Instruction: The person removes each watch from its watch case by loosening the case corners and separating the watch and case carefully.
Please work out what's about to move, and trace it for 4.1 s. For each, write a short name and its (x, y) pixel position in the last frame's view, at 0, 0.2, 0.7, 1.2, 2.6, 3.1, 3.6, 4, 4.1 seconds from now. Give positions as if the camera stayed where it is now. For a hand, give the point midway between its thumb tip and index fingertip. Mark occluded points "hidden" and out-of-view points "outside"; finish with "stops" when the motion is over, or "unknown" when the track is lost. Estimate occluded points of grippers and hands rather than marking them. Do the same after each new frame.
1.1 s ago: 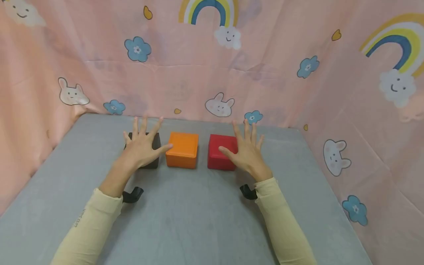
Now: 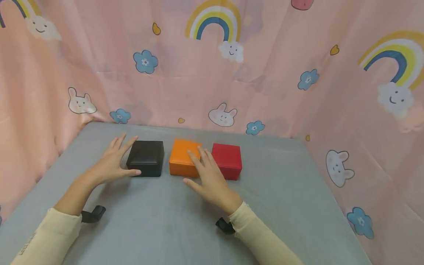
left hand: (146, 153) (143, 153) (137, 153) (138, 149) (144, 153) (144, 151) (143, 148) stops
right hand: (192, 165) (180, 173) (160, 184) (163, 170) (165, 163) stops

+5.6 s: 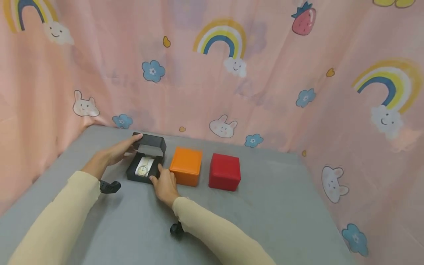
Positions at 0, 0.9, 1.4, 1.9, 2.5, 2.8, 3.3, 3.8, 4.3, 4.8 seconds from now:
left hand: (148, 140) (145, 139) (142, 142) (142, 154) (149, 162) stops

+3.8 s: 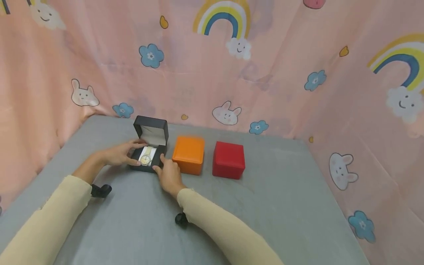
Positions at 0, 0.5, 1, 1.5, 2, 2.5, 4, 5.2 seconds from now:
cream-strap wristwatch: (146, 158) (146, 159) (146, 158) (145, 158) (147, 152) (143, 149) (148, 161) (148, 171)
white watch cushion: (147, 155) (148, 156) (147, 154) (147, 153) (148, 149) (144, 146) (149, 160) (150, 167)
left hand: (153, 153) (153, 154) (154, 153) (153, 151) (153, 146) (149, 144) (153, 156) (154, 163)
right hand: (164, 159) (164, 159) (165, 158) (165, 158) (165, 158) (165, 159) (152, 158) (155, 168)

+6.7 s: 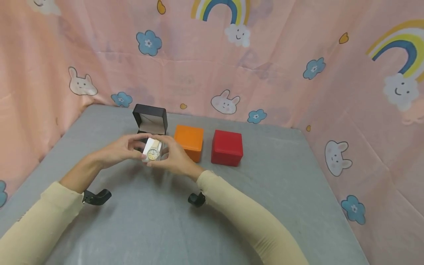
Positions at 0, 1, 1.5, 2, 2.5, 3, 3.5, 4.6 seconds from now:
cream-strap wristwatch: (153, 153) (159, 153) (162, 155) (158, 157) (160, 154) (160, 155) (159, 153) (162, 151)
right hand: (157, 150) (160, 151) (165, 151) (161, 155) (161, 150) (163, 150) (161, 148) (167, 141)

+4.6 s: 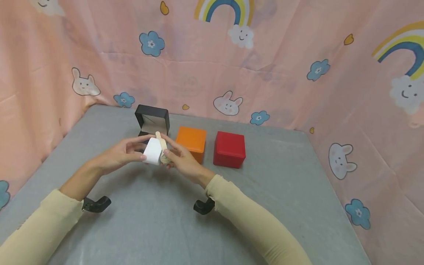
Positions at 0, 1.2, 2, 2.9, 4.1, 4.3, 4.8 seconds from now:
cream-strap wristwatch: (164, 152) (165, 159) (160, 170) (163, 180) stops
white watch cushion: (154, 151) (139, 146) (139, 150) (142, 151) (144, 150) stops
left hand: (158, 147) (143, 142) (145, 146) (146, 147) stops
right hand: (169, 142) (168, 153) (166, 162) (170, 173) stops

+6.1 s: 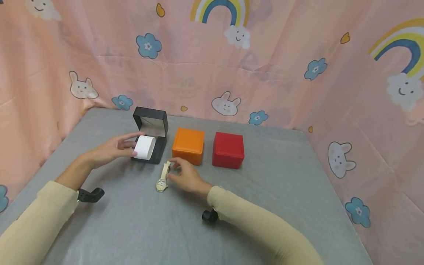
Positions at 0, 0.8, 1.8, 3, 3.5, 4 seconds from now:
right hand: (174, 168) (176, 168) (177, 170) (180, 169) (183, 167) (189, 166)

